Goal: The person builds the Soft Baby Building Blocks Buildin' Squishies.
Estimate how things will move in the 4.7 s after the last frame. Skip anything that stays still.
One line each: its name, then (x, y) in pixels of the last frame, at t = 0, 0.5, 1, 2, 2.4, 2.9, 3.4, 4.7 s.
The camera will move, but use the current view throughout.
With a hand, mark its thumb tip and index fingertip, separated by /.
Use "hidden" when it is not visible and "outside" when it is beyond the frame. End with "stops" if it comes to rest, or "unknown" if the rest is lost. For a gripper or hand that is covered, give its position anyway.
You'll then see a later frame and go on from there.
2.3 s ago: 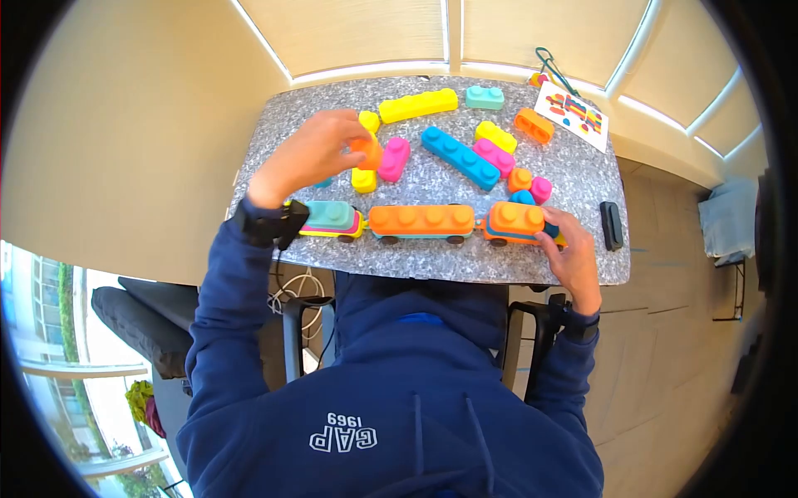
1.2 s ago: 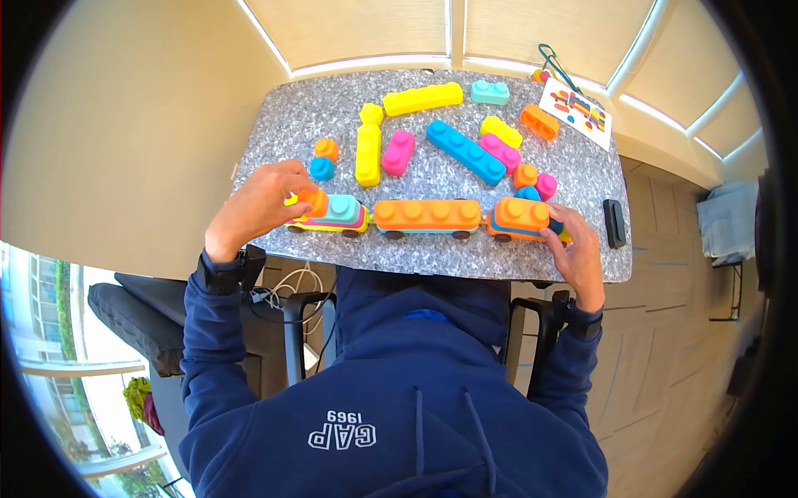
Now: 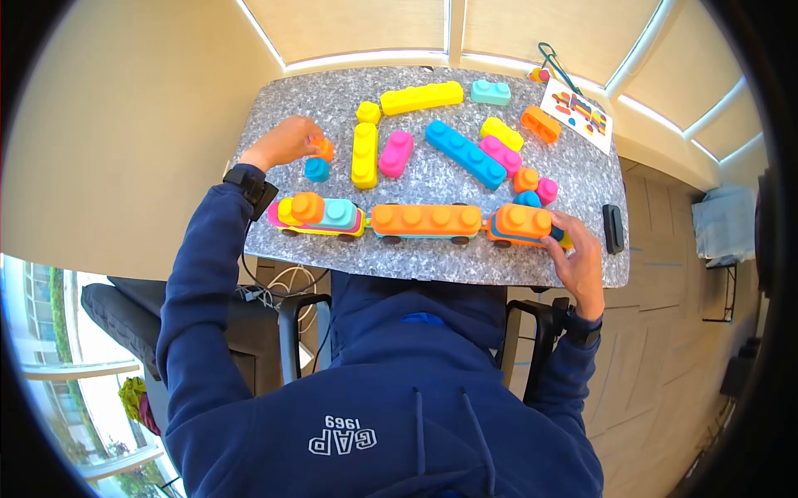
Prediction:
small orange block: (323, 149) (332, 191) (332, 208) stops
yellow three-stud block: (364, 156) (364, 156) (364, 156) (367, 155) (369, 140) (443, 202) (444, 210) (457, 214)
left hand: (316, 147)/(319, 134) (321, 185)/(324, 169) (325, 205)/(326, 191) (372, 170)/(340, 165) (350, 147)/(330, 147) (404, 204)/(409, 186) (409, 213)/(412, 197) (455, 229)/(456, 202)

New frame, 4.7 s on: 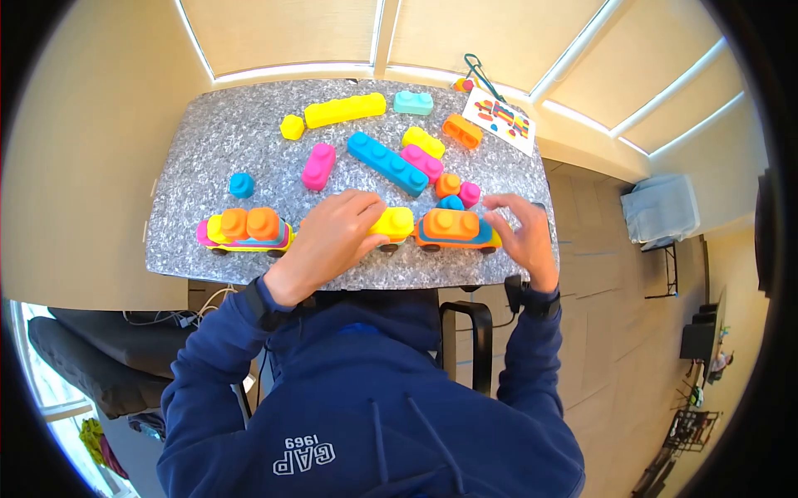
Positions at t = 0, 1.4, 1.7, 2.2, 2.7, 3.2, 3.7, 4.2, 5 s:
yellow three-stud block: (382, 222) (364, 224) stops
small blue block: (450, 203) (296, 225) (303, 224) stops
orange two-stud block: (463, 131) (463, 131) (463, 131) (463, 131) (463, 131) (463, 132) (464, 133) (482, 138) (500, 223)
left hand: (380, 236)/(380, 210) (268, 238)/(261, 205) stops
right hand: (484, 215)/(487, 198) (306, 237)/(305, 213) (309, 232)/(312, 211) (308, 234)/(309, 214) (307, 236)/(305, 208) (421, 124)/(429, 104) (467, 134)/(476, 121) (483, 152)/(490, 130) (503, 239)/(506, 209)

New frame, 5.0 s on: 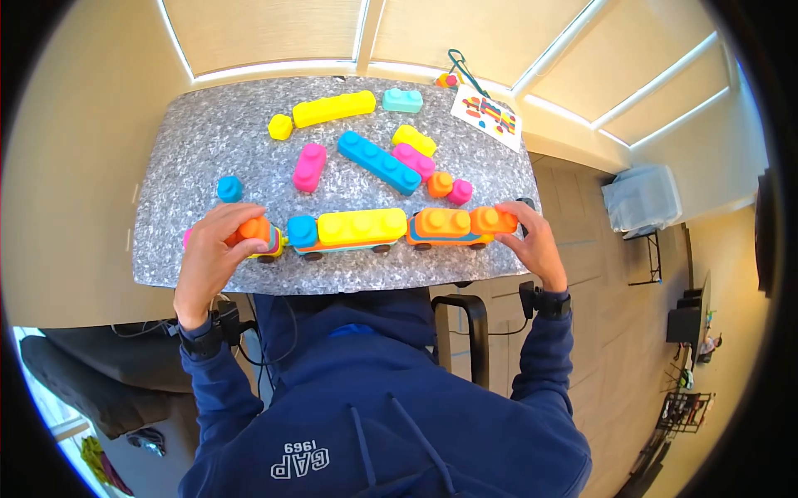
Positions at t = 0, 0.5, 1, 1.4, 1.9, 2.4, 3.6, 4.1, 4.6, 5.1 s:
orange two-stud block: (494, 220) (492, 222) (493, 222) (501, 223) (516, 231) stops
yellow two-stud block: (414, 139) (414, 139) (414, 139) (414, 139) (414, 139) (421, 142) (476, 221) (473, 222) (479, 223) (479, 223)
left hand: (262, 246)/(258, 210) (263, 246)/(260, 208) (261, 246)/(260, 209) (278, 200)/(287, 154) (400, 129)/(406, 117) (404, 133)/(411, 125) (452, 220)/(454, 202) (455, 221)/(460, 202) (323, 109)/(324, 96) (273, 126)/(281, 113)
right hand: (497, 235)/(500, 207) (489, 235)/(488, 202) (487, 232)/(483, 206) stops

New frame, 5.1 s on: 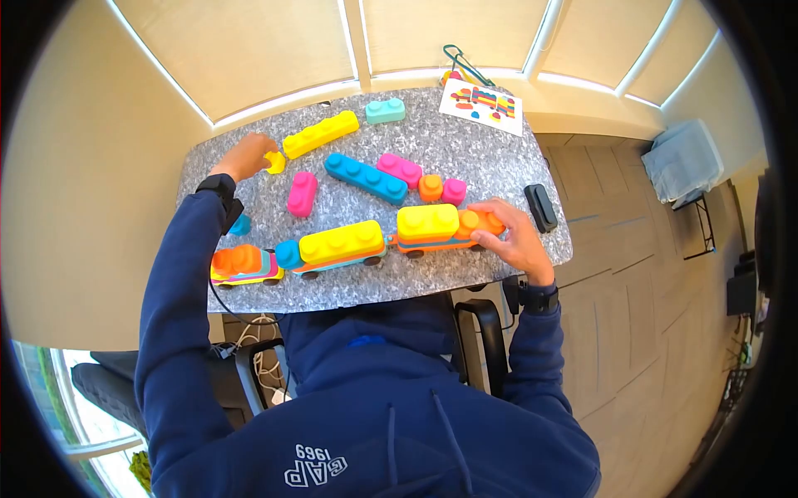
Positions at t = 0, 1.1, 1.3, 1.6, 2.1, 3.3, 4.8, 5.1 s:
small yellow block: (274, 162) (482, 219) (483, 220) (482, 221) (472, 218) stops
small blue block: (239, 224) (239, 224) (239, 224) (239, 224) (239, 224) (402, 282) (500, 213) (501, 212)
left hand: (268, 162)/(274, 149) (479, 217)/(481, 206) (477, 219)/(480, 208) (473, 221)/(476, 207) (234, 197)/(234, 184) (379, 293)/(391, 270) (306, 194)/(282, 185) (306, 193)/(285, 187)
right hand: (474, 233)/(473, 207) (471, 237)/(478, 206) (472, 238)/(478, 205) (473, 238)/(477, 206) (474, 238)/(480, 206) (412, 313)/(408, 247) (496, 228)/(498, 198) (495, 227)/(498, 196)

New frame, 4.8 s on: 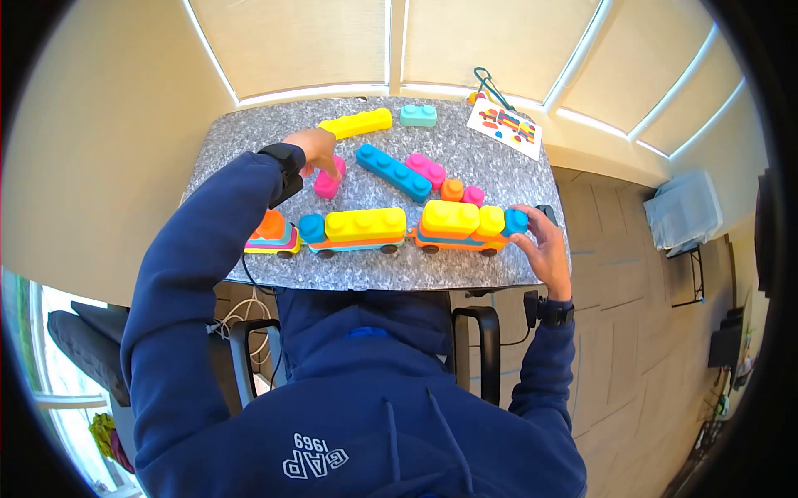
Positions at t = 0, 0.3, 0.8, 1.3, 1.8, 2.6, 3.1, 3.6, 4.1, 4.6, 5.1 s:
pink two-stud block: (329, 178) (331, 172) (317, 195) (316, 218) (322, 221) (306, 223) (300, 223) (300, 223) stops
pink two-stud block: (425, 169) (425, 169) (425, 169) (425, 169) (425, 169) (425, 169) (422, 167) (424, 167) (368, 186) (363, 215) (354, 217)
left hand: (336, 176)/(313, 164) (334, 176)/(315, 167) (302, 200)/(299, 183) (301, 223)/(300, 204) (323, 225)/(317, 211) (309, 225)/(300, 199) (305, 224)/(300, 210) stops
right hand: (509, 234)/(515, 207) (509, 233)/(515, 206) (510, 233)/(516, 205) (511, 234)/(516, 206) (511, 234)/(517, 206) (437, 153)/(447, 137) (432, 177)/(441, 159) (437, 171)/(442, 156) (405, 176)/(398, 163) (399, 212)/(394, 198) (387, 222)/(380, 206)

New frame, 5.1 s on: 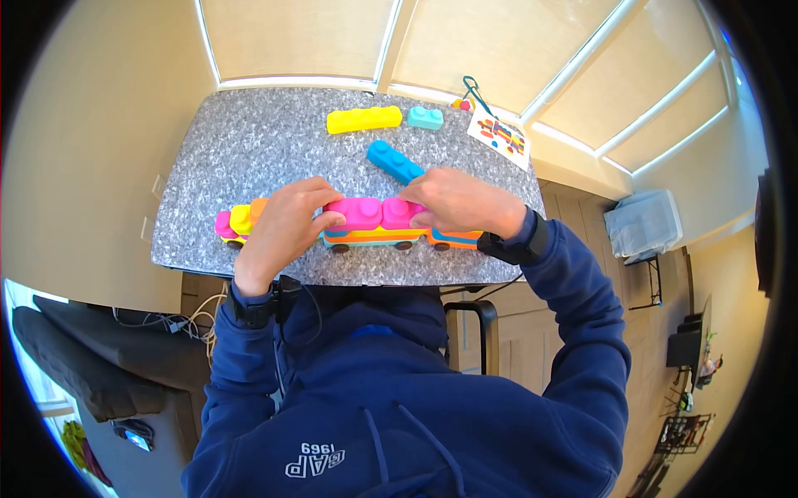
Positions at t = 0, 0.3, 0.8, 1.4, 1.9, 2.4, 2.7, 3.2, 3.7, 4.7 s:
long blue four-stud block: (398, 164) (398, 164) (404, 169) (405, 153) (387, 194) (386, 203) (384, 206) (382, 211) stops
small orange block: (458, 192) (458, 192) (458, 192) (458, 192) hidden hidden hidden hidden (458, 192) (349, 190)
left hand: (342, 216)/(337, 200) (339, 215)/(337, 201) (341, 216)/(336, 203) (341, 215)/(337, 199) (339, 195)/(340, 161) (342, 203)/(342, 181) (343, 208)/(340, 186) (344, 212)/(339, 187) (341, 216)/(340, 186) (347, 218)/(343, 175)
right hand: (421, 219)/(414, 204) (413, 210)/(414, 191) (428, 187)/(447, 170) (440, 163)/(450, 152) (445, 197)/(448, 180) (443, 204)/(446, 188) (439, 209)/(442, 191) (440, 191)/(444, 177) (465, 191)/(467, 177) (355, 188)/(373, 173)

